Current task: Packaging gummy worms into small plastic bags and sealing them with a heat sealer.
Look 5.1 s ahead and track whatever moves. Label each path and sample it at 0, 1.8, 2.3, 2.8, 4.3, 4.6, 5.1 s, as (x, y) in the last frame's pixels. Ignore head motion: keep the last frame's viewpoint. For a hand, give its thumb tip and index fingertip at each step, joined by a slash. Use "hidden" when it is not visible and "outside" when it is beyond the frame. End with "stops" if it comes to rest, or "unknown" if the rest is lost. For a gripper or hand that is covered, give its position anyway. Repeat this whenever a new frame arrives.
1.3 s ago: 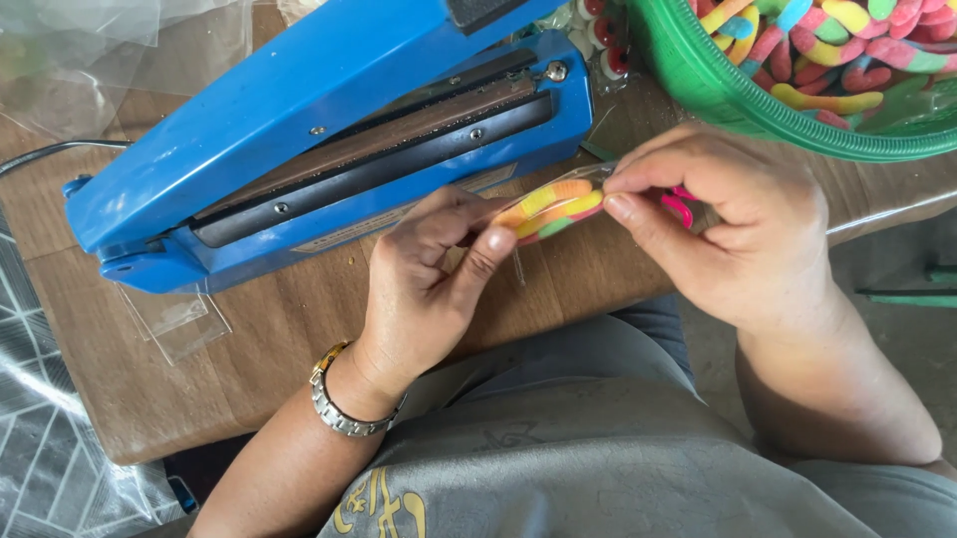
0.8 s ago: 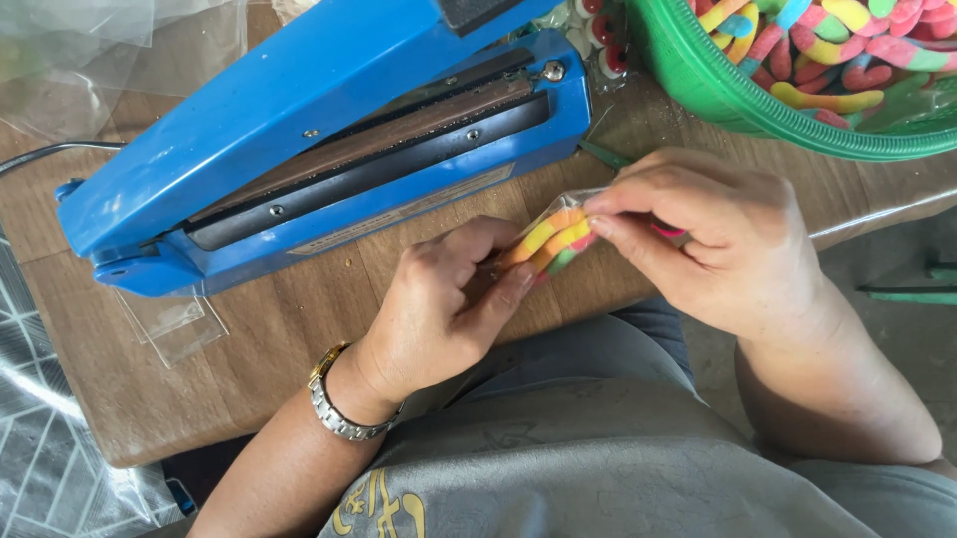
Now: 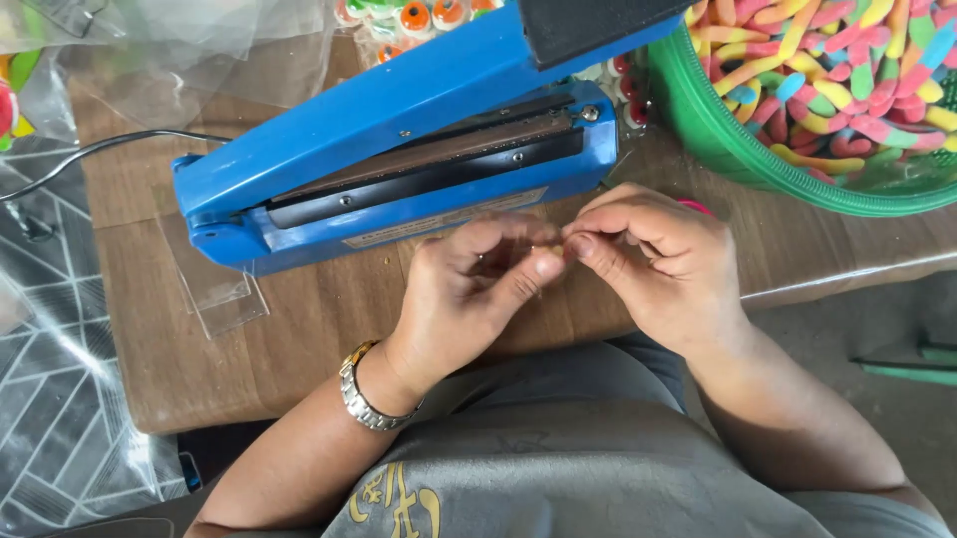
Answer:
blue heat sealer: (401, 161) hidden hidden (404, 179) (405, 180) (406, 181) (410, 170)
small bag of orange, yellow and pink gummy worms: (550, 247) (461, 208) (464, 209) stops
left hand: (555, 267)/(554, 241) (463, 204)/(495, 245) (468, 202)/(496, 244) (490, 244)/(502, 254) (483, 247)/(509, 253) (476, 243)/(501, 263) (493, 259)/(499, 261)

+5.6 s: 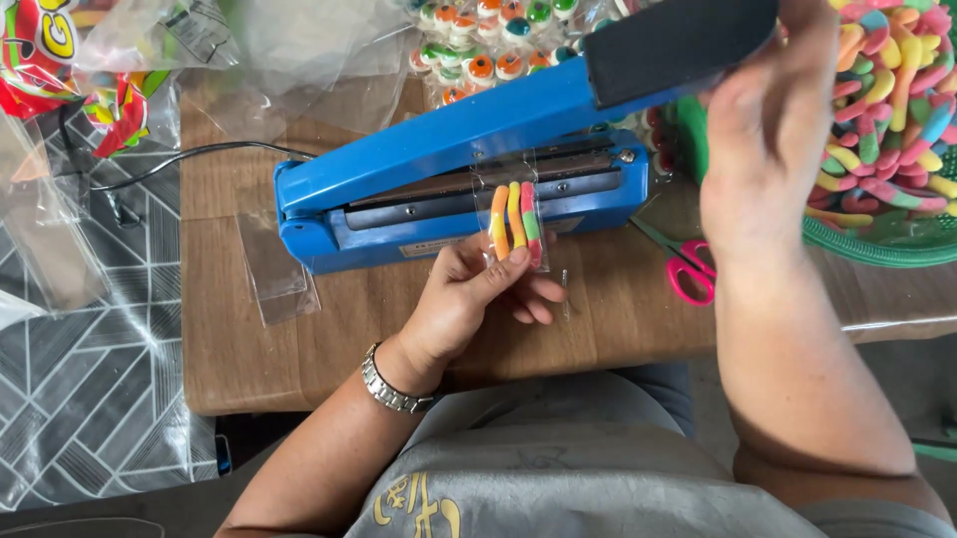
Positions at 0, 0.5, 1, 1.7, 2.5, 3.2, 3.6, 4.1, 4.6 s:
small bag of orange, yellow and pink gummy worms: (514, 220) (515, 217) (516, 221) (529, 233) hidden hidden hidden hidden hidden
small clear plastic bag: (280, 272) (280, 272) (280, 272) (280, 272) (280, 272) (275, 271) (248, 270) (302, 320) (527, 309)
left hand: (526, 252)/(547, 254) (519, 248)/(540, 266) (519, 252)/(537, 267) (540, 259)/(547, 275) (555, 325)/(565, 298) (269, 270)/(211, 265) (204, 269)/(188, 280) (294, 311)/(229, 325) (489, 364)/(443, 365)
right hand: (738, 84)/outside (532, 259)/(515, 166) (487, 262)/(469, 171) (543, 170)/(541, 162) unknown

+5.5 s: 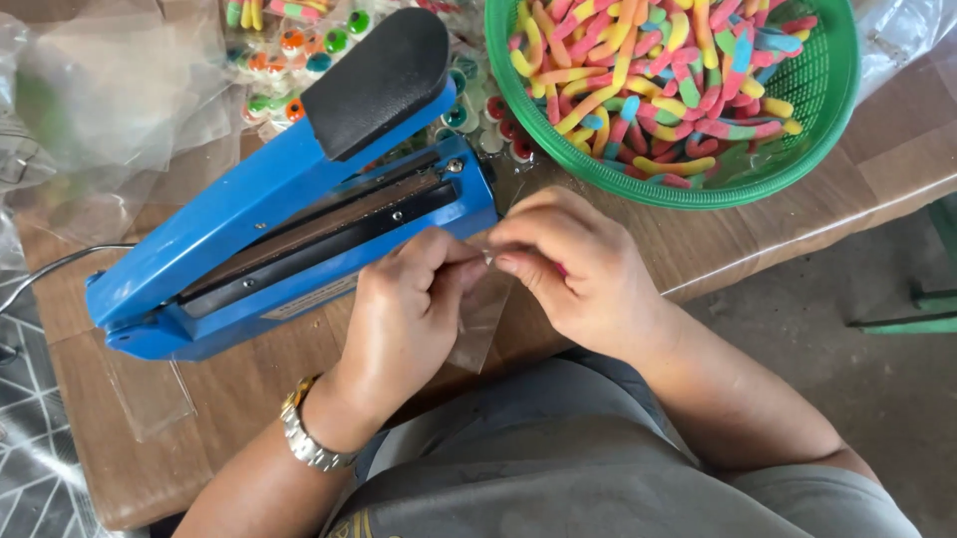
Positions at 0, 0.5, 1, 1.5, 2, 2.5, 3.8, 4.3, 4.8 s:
small clear plastic bag: (478, 311) (459, 299) (477, 286) (462, 284) (457, 286) (456, 294) (482, 280) stops
pink gummy worm with green middle: hidden hidden hidden (670, 87) (491, 201) (464, 223) (500, 265) (495, 260) (497, 269)
green gummy worm with pink middle: hidden hidden hidden hidden hidden hidden (705, 98) (772, 35) (540, 227)
left hand: (493, 265)/(486, 268) (486, 256)/(471, 262) (465, 250)/(479, 257) (455, 253)/(465, 268) (450, 249)/(462, 268) (469, 251)/(468, 222) (485, 273)/(458, 270) (480, 269)/(458, 262) (480, 268)/(465, 221)
right hand: (492, 251)/(498, 258) (475, 235)/(489, 240) (683, 76)/(705, 36) (694, 82)/(732, 47) (512, 199)/(511, 177) (494, 218)/(477, 205) (667, 90)/(705, 78) (761, 80)/(802, 73) (563, 219)/(588, 227)

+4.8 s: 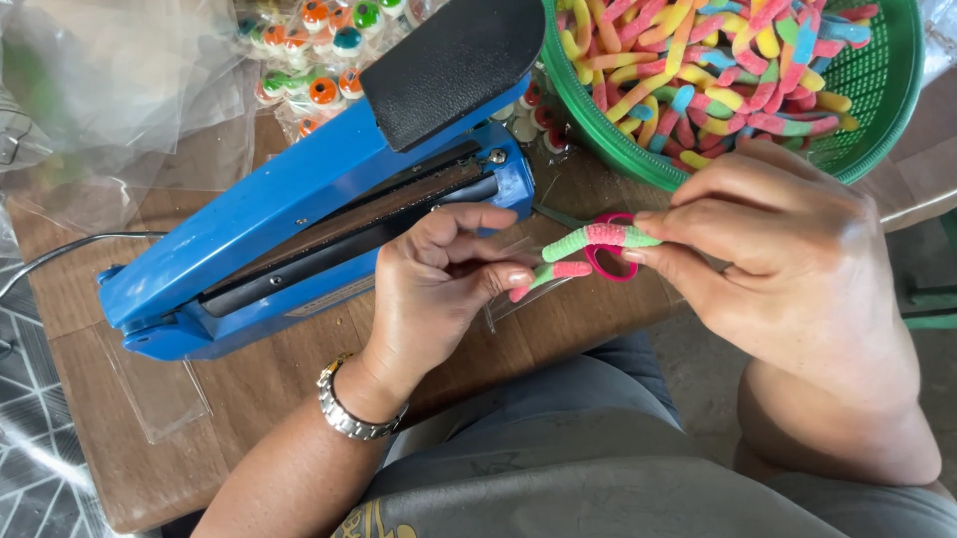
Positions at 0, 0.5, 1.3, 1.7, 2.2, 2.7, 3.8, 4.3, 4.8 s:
small clear plastic bag: (523, 287) (523, 284) (531, 308) (521, 292) (519, 289) (522, 286) (513, 292) (509, 292) (503, 283)
pink gummy worm with green middle: (544, 275) (548, 274) (544, 305) (522, 299) (523, 286) (519, 289) (506, 297) (506, 298) (499, 292)
green gummy worm with pink middle: (601, 235) (593, 244) (566, 275) (530, 282) (525, 266) (528, 270) (515, 274) (511, 279) hidden
pink gummy worm with blue middle: hidden hidden hidden hidden (832, 28) (586, 232) (551, 235) (538, 255) (515, 250)
left hand: (527, 273)/(510, 222) (531, 276)/(511, 196) (547, 290)/(536, 288) (534, 271)/(517, 269) (523, 256)/(509, 254) (522, 259)/(513, 252) (517, 254)/(508, 257) stops
right hand: (627, 227)/(657, 236) (612, 234)/(645, 250) (605, 252)/(581, 269) (578, 253)/(568, 250) (823, 47)/(851, 14) (591, 225)/(600, 189) (566, 230)/(578, 234) (562, 257)/(574, 232) (522, 247)/(547, 225)

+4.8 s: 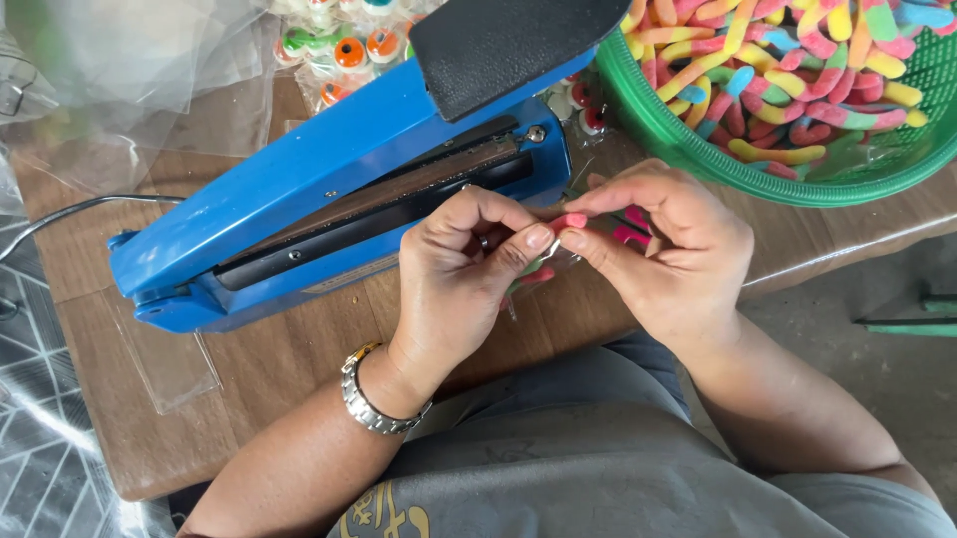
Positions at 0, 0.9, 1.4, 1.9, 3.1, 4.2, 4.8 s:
small clear plastic bag: (534, 269) (544, 271) (549, 260) (569, 237) (571, 232) (555, 260) (546, 262)
pink gummy worm with green middle: (529, 278) hidden hidden (586, 250) hidden hidden hidden
pink gummy worm with blue middle: (550, 235) (552, 247) (543, 258) (560, 232) (559, 231) (536, 257) (533, 253)
left hand: (547, 236)/(536, 238) (563, 255)/(537, 225) (584, 295)/(556, 233) (581, 287)/(566, 237) (562, 280)/(572, 248) (572, 288)/(565, 229) (563, 273)/(555, 208)
right hand: (557, 232)/(587, 209) (588, 245)/(593, 224) (575, 240)/(589, 239) (596, 220)/(599, 198) (584, 212)/(609, 191) (564, 254)/(584, 242) (561, 255)/(549, 237)

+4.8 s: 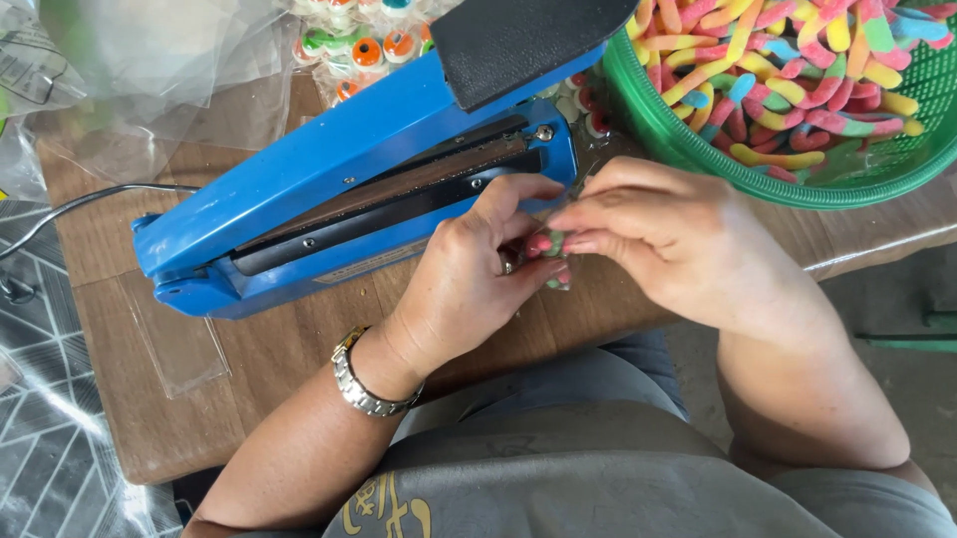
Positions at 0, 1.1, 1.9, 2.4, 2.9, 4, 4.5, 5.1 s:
blue heat sealer: (356, 182) (356, 182) (331, 224) (370, 202) (372, 204) (384, 203) (384, 205) (381, 211)
small clear plastic bag: (550, 254) (533, 282) (442, 228) (450, 234) stops
pink gummy worm with green middle: hidden hidden (456, 221) (462, 228) stops
pink gummy worm with blue middle: (538, 245) hidden (425, 246) stops
left hand: (566, 266)/(561, 202) (501, 284)/(510, 276) (462, 249)/(482, 254) (470, 248)/(488, 256) (465, 252)/(487, 266) (438, 262)/(488, 273) (450, 271)/(499, 267) (463, 270)/(489, 273)
right hand: (565, 247)/(554, 229) (554, 261)/(559, 263) (473, 57)/(503, 58) (389, 48)/outside (409, 38)/outside (421, 63)/(482, 96) (427, 63)/(478, 79) (422, 65)/(460, 99)

